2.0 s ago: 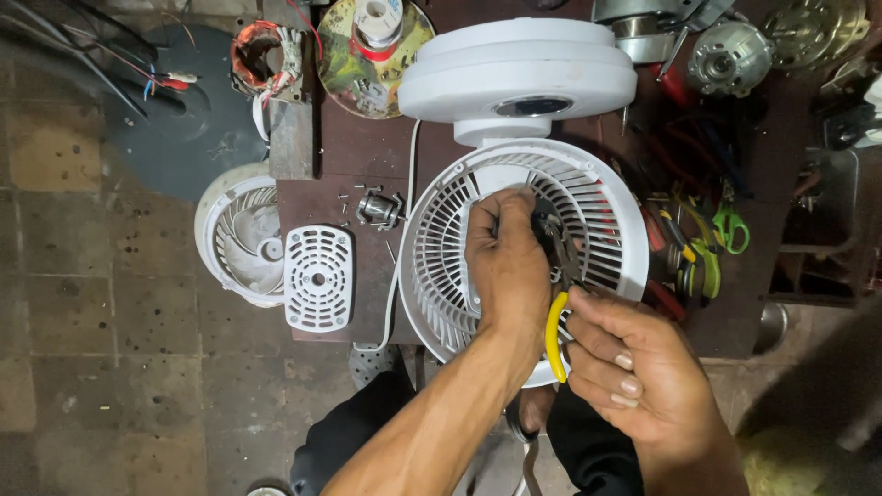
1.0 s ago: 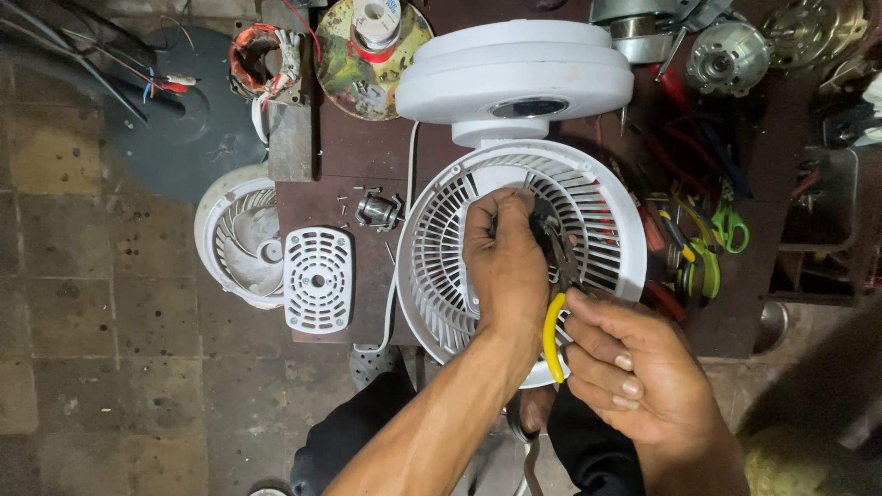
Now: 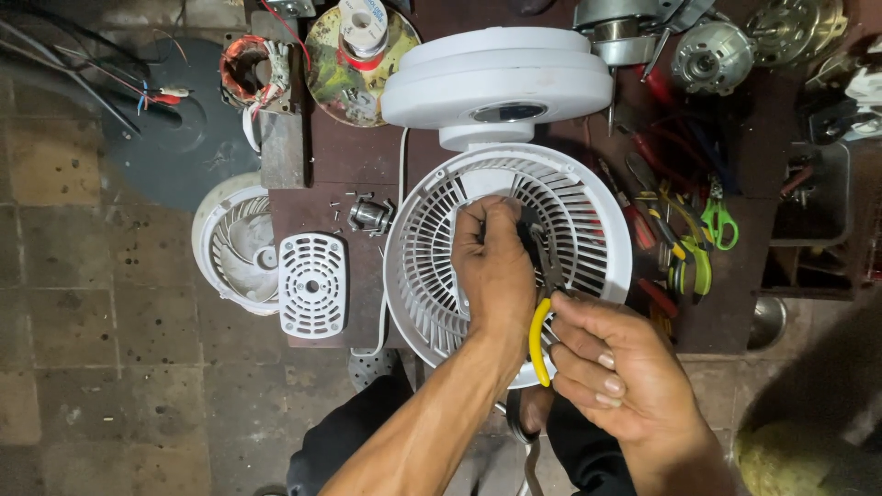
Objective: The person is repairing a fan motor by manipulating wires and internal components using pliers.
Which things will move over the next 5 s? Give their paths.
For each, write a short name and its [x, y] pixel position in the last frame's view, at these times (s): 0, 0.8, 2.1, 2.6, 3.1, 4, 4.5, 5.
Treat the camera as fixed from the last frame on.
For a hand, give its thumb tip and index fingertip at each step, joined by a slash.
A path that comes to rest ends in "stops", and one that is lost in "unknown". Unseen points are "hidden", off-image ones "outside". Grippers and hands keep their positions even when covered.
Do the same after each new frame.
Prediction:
yellow-handled needle-nose pliers: [551, 289] [560, 291] [604, 248] [608, 249] [602, 250] [601, 249] [603, 249] [612, 245]
left hand: [500, 207]/[516, 207] [485, 206]/[508, 200] [513, 215]/[517, 206] [511, 216]/[518, 198] [513, 215]/[518, 206] [515, 217]/[519, 206] [515, 217]/[522, 206] [494, 200]/[512, 209]
right hand: [558, 298]/[603, 347] [567, 305]/[524, 312] [568, 262]/[585, 256] [566, 264]/[591, 264] [561, 264]/[586, 250] [560, 269]/[584, 248] [564, 270]/[586, 249] [580, 245]/[572, 236]

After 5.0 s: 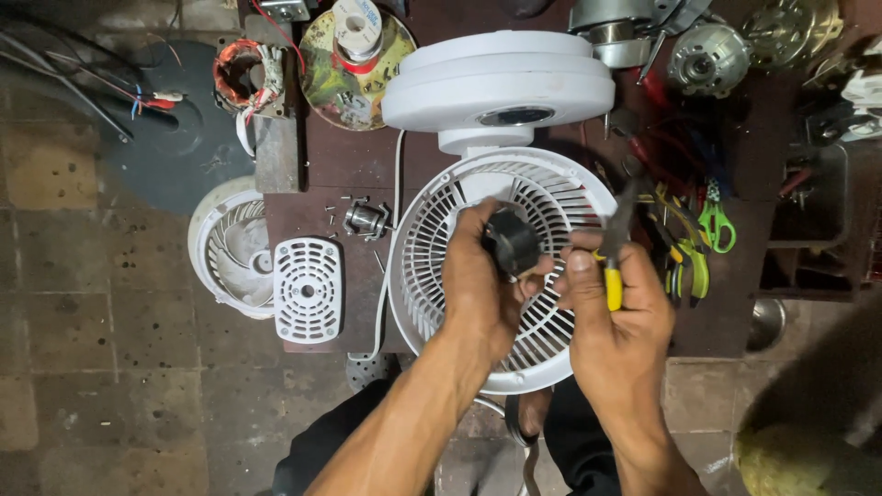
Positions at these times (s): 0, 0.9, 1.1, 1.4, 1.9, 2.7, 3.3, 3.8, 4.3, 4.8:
yellow-handled needle-nose pliers: [611, 255] [553, 301] [552, 313] [548, 319] [568, 303] [544, 316] [536, 311] [532, 312] [533, 304] [546, 306]
black motor stator with copper coils: [511, 241] [497, 244] [496, 245] [497, 246] [497, 250] [496, 244] stops
left hand: [492, 208]/[510, 218] [486, 202]/[526, 210] [487, 204]/[526, 207] [487, 208]/[522, 210] [489, 211]/[525, 216] [484, 208]/[518, 213] [481, 205]/[516, 215] [478, 206]/[524, 220] [478, 204]/[518, 216] [481, 201]/[510, 215]
right hand: [579, 256]/[570, 246] [559, 311]/[559, 259] [554, 332]/[552, 276] [553, 343]/[543, 282] [560, 320]/[553, 285] [537, 330]/[526, 292] [527, 326]/[508, 304] [523, 325]/[504, 334] [524, 317]/[493, 304] [539, 316]/[527, 269]

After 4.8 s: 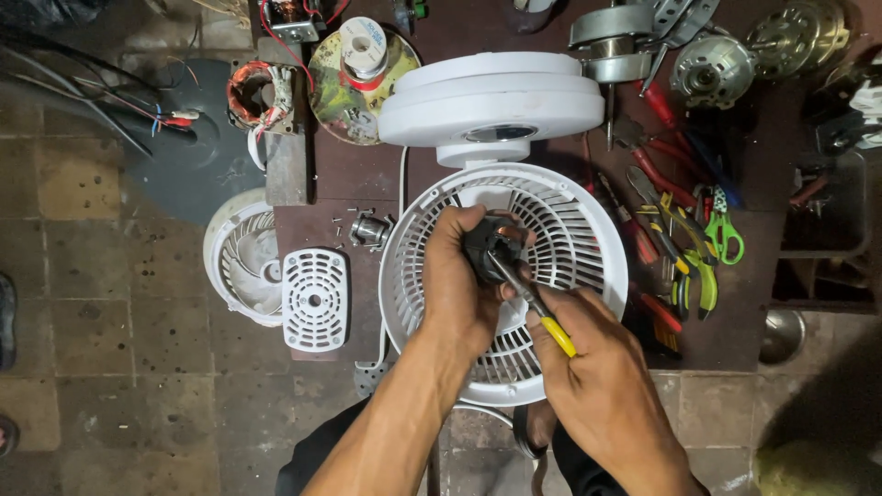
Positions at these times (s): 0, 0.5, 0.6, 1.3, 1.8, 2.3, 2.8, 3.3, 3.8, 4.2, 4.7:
yellow-handled needle-nose pliers: [543, 314] [535, 313] [534, 316] [539, 316] [550, 319] [557, 317] [564, 315] [572, 316] [569, 320] stops
black motor stator with copper coils: [493, 249] [489, 252] [490, 253] [496, 256] [512, 258] [518, 256] [523, 256] stops
left hand: [479, 211]/[508, 225] [474, 218]/[518, 229] [476, 219]/[519, 233] [486, 214]/[537, 228] [504, 201]/[540, 225] [504, 200]/[539, 222] [506, 199]/[543, 222] stops
right hand: [536, 324]/[525, 278] [525, 323]/[495, 318] [527, 322]/[498, 320] [541, 325]/[505, 331] [555, 331]/[521, 348] [568, 331]/[524, 343] [577, 328]/[532, 346] [586, 325]/[546, 345] [579, 332]/[539, 348] [579, 330]/[541, 345] [573, 333]/[532, 347]

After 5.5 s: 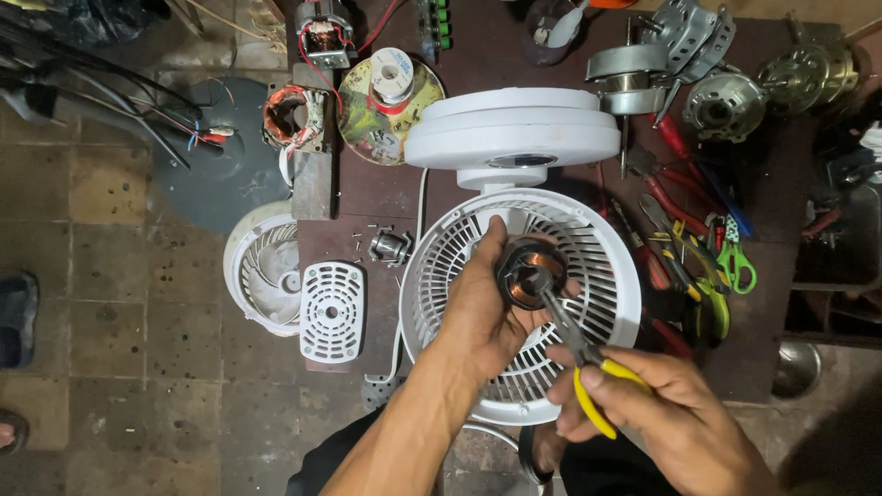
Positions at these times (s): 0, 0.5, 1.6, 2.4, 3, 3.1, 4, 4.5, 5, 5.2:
yellow-handled needle-nose pliers: [588, 360] [561, 365] [555, 364] [556, 360] [538, 352] [534, 352] [540, 370] [719, 304] [719, 301] [712, 301]
black motor stator with copper coils: [531, 273] [529, 273] [533, 276] [535, 273] [525, 277] [522, 277] [519, 275] [503, 264] [506, 263] [523, 257]
left hand: [500, 219]/[548, 243] [490, 218]/[551, 240] [486, 218]/[556, 239] [487, 209]/[553, 241] [474, 213]/[540, 248] [471, 218]/[535, 249] [498, 250]/[543, 250] [480, 251]/[528, 237] [483, 237]/[531, 246] [498, 230]/[548, 236]
right hand: [584, 375]/[555, 397] [559, 377]/[529, 379] [557, 379]/[526, 373] [561, 375]/[522, 370] [538, 352]/[528, 391] [533, 354]/[520, 392] [538, 381]/[507, 375] [756, 339]/[725, 330] [644, 313]/[661, 291] [642, 298]/[638, 285]

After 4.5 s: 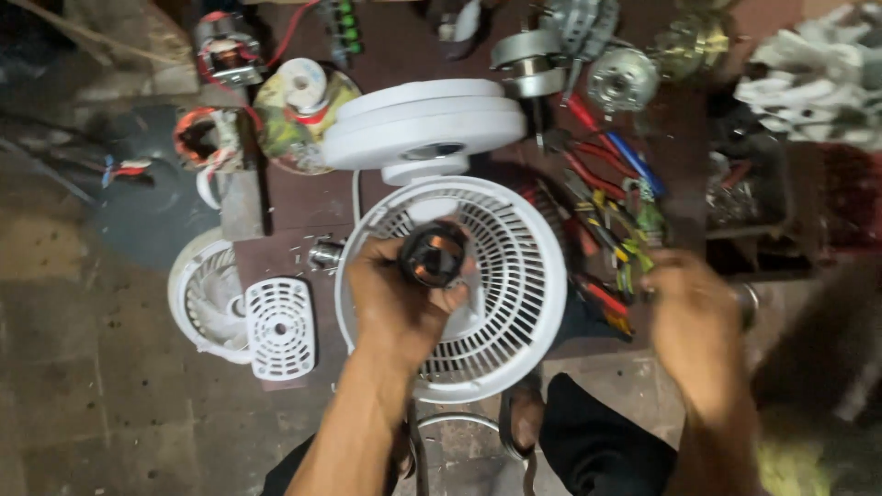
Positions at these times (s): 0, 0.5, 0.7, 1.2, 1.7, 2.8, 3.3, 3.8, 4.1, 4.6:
yellow-handled needle-nose pliers: [642, 265] [648, 262] [642, 263] [626, 265] [611, 268] stops
black motor stator with copper coils: [433, 254] [434, 252] [450, 244] [455, 248] [464, 253] [470, 261] [468, 263] [472, 255] [476, 261] [480, 261]
thin metal pick tool: hidden hidden hidden hidden [548, 353] [515, 347] [506, 353] [524, 325] hidden hidden
left hand: [408, 244]/[454, 225] [408, 231]/[456, 233] [422, 222]/[471, 222] [421, 226]/[474, 233] [441, 234]/[471, 224] [445, 242]/[465, 234] [441, 256]/[460, 234] [492, 278]/[467, 226] [507, 276]/[445, 228] [514, 288]/[446, 225]
right hand: [674, 291]/[648, 287] [583, 283]/[597, 261] [581, 270]/[578, 259] [593, 282]/[587, 275] [497, 327]/[517, 333] [476, 308]/[494, 321] [465, 314]/[484, 327] [534, 337]/[518, 303] [524, 298]/[513, 279] [531, 285]/[524, 284]

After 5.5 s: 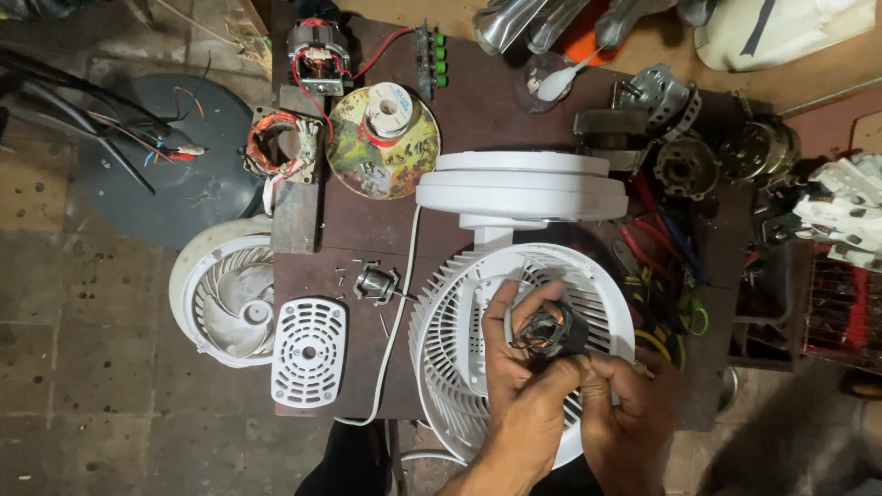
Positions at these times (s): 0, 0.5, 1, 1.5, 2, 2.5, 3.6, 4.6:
black motor stator with copper coils: [553, 332] [542, 321] [537, 329] [537, 329] [542, 330] [543, 330] [531, 333] [537, 336]
thin metal pick tool: hidden [570, 365] [539, 380] [538, 380] hidden hidden [554, 374] [580, 361]
left hand: [581, 369]/[519, 282] [554, 317]/[516, 274] [525, 312]/[515, 276] [528, 314]/[514, 279] [531, 313]/[517, 280] [533, 311]/[518, 283] [555, 327]/[508, 293] [493, 302]/[551, 322]
right hand: [589, 362]/[581, 360] [585, 399]/[579, 360] [552, 399]/[536, 361] [548, 402]/[535, 361] [550, 404]/[538, 363] [550, 399]/[541, 361] [567, 397]/[549, 364] [586, 380]/[575, 348]

